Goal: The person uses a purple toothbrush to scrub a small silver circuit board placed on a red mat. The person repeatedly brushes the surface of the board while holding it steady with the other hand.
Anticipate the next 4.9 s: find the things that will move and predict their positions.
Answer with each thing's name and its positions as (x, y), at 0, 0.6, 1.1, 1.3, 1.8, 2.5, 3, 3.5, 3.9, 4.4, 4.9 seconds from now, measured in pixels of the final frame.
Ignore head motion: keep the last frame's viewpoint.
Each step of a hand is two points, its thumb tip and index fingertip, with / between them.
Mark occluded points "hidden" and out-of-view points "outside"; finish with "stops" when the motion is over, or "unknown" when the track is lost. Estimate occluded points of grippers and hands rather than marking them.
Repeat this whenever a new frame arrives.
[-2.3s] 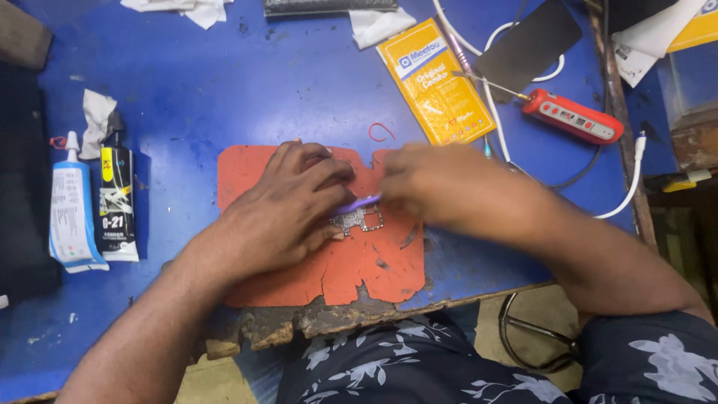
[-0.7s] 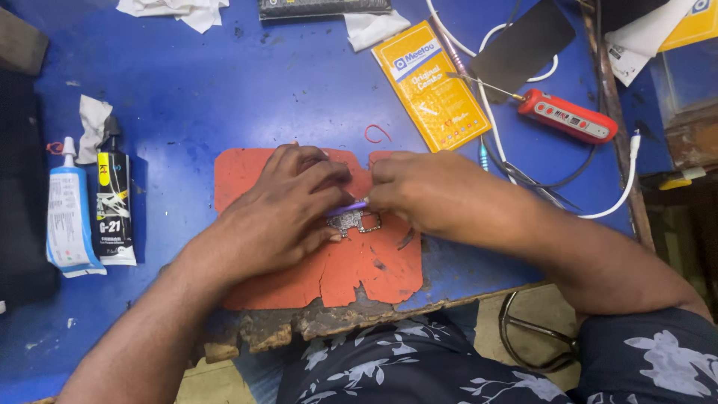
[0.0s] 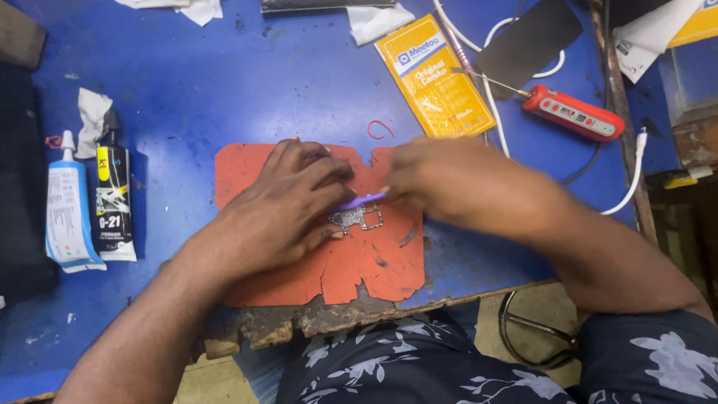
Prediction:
purple toothbrush: (366, 200) (367, 199) (348, 207) (362, 200) (368, 199) (377, 196) (355, 204) (360, 206) (348, 215) (358, 209) (379, 207)
left hand: (332, 234)/(340, 199) (330, 234)/(342, 199) (333, 236)/(344, 197) (331, 236)/(342, 199) (332, 235)/(343, 200) (331, 235)/(342, 198) (332, 234)/(343, 191) (332, 234)/(343, 197) (336, 245)/(345, 190) (334, 240)/(347, 188) (311, 232)/(345, 198)
right hand: (403, 204)/(388, 197) (406, 204)/(392, 197) (409, 205)/(388, 204) (409, 202)/(384, 199) (400, 202)/(392, 198) (410, 197)/(401, 192) (402, 209)/(381, 201) (412, 207)/(394, 200) (418, 218)/(394, 207) (401, 211)/(381, 203) (414, 210)/(392, 204)

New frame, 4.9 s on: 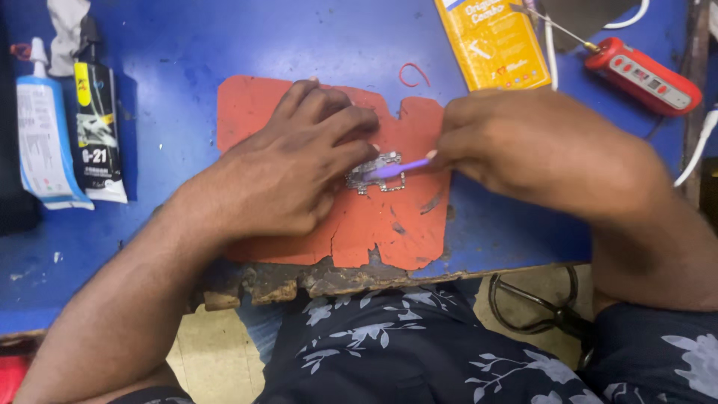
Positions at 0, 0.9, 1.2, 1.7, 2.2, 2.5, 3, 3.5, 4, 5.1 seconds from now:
purple toothbrush: (406, 167) (378, 172) (378, 162) (383, 160) (398, 157) (396, 156) (378, 162) (379, 157) (398, 152) (382, 159)
right hand: (446, 175)/(421, 166) (444, 185)/(410, 173) (431, 177)/(405, 164) (434, 179)/(412, 164) (441, 164)/(418, 156) (445, 163)/(434, 158) (439, 177)/(402, 160) (432, 177)/(412, 162) (445, 154)/(431, 152) (441, 172)/(408, 160)

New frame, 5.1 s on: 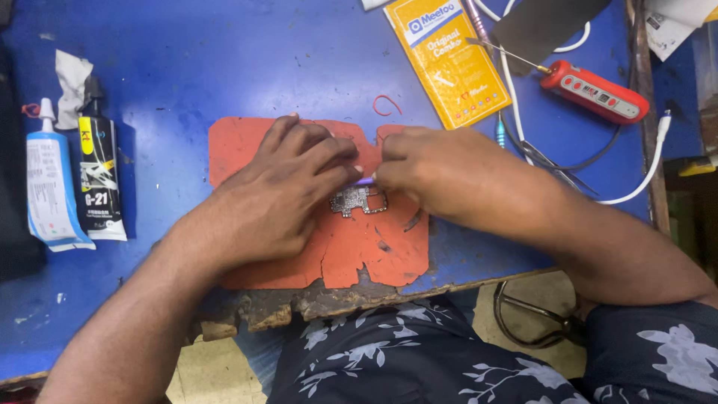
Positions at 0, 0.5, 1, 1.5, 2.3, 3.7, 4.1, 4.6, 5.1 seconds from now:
purple toothbrush: (365, 182) (376, 177) (375, 179) (366, 181) (379, 180) (369, 186) (376, 187) (371, 192) (360, 202)
left hand: (308, 205)/(354, 168) (308, 204)/(353, 169) (310, 205)/(353, 168) (313, 206)/(356, 167) (294, 169)/(318, 142) (295, 168)/(313, 145) (293, 171)/(313, 146) (292, 173)/(310, 147) (295, 168)/(307, 152)
right hand: (419, 190)/(388, 181) (422, 178)/(402, 176) (414, 187)/(396, 179) (427, 190)/(401, 182) (419, 178)/(402, 178) (412, 191)/(394, 186) (419, 182)/(406, 180) (417, 199)/(393, 191) (417, 204)/(409, 202)

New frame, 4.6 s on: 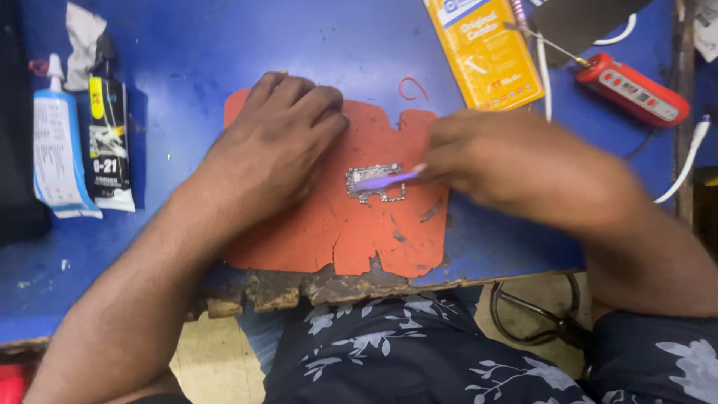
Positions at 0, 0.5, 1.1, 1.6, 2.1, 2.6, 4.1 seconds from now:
purple toothbrush: (393, 180) (378, 189) (380, 188) (405, 181) (372, 176) (401, 165) (383, 173)
right hand: (440, 190)/(415, 180) (438, 195)/(429, 192) (438, 189)/(429, 186) (446, 186)/(421, 179) (434, 186)/(420, 180) (448, 167)/(432, 162) (446, 182)/(425, 171)

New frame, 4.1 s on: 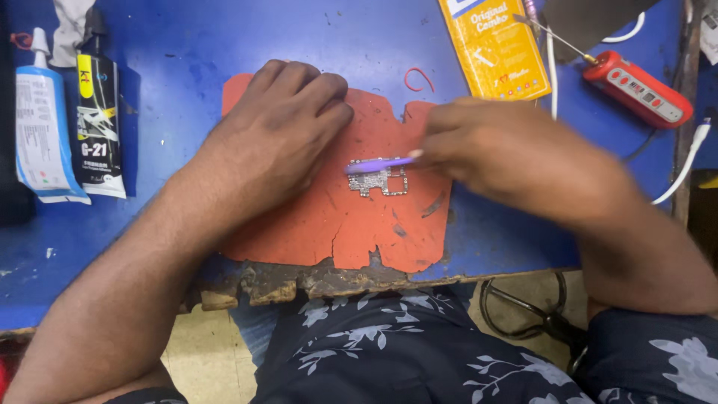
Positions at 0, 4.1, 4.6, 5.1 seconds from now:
purple toothbrush: (387, 164) hidden hidden (336, 148)
right hand: (451, 174)/(430, 163) (368, 159)/(365, 149) (483, 42)/(483, 37) (481, 53)/(480, 49)

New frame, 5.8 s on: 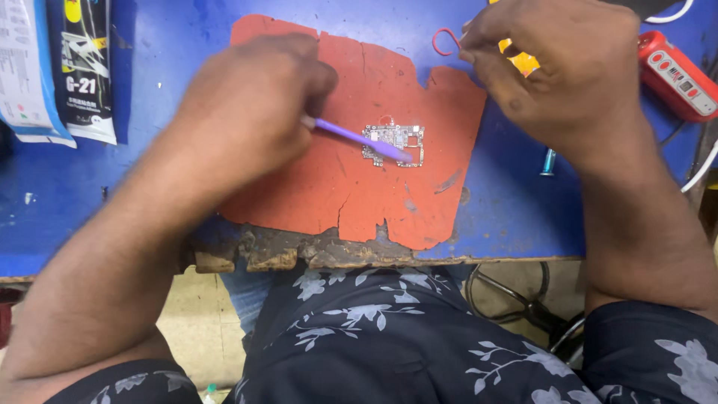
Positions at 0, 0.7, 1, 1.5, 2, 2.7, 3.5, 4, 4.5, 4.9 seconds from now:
purple toothbrush: (353, 137) (348, 125) (346, 129) (356, 37) (354, 104) (433, 119) (435, 126) (422, 132) (444, 133) (422, 139)
left hand: (295, 103)/(305, 100) (289, 95)/(300, 100) (291, 106)/(297, 99) (368, 85)/(365, 98) (383, 126)/(410, 87) (328, 46)/(344, 15) (333, 72)/(351, 47) (330, 74)/(350, 53) (325, 79)/(350, 58) (328, 79)/(350, 60)
right hand: (492, 47)/(492, 46) (475, 57)/(477, 54) (463, 63)/(475, 59) (425, 114)/(413, 83) (428, 137)/(416, 120) (476, 115)/(474, 96) (489, 140)/(482, 121) (484, 142)/(476, 125) (489, 142)/(476, 120) (488, 146)/(474, 127)

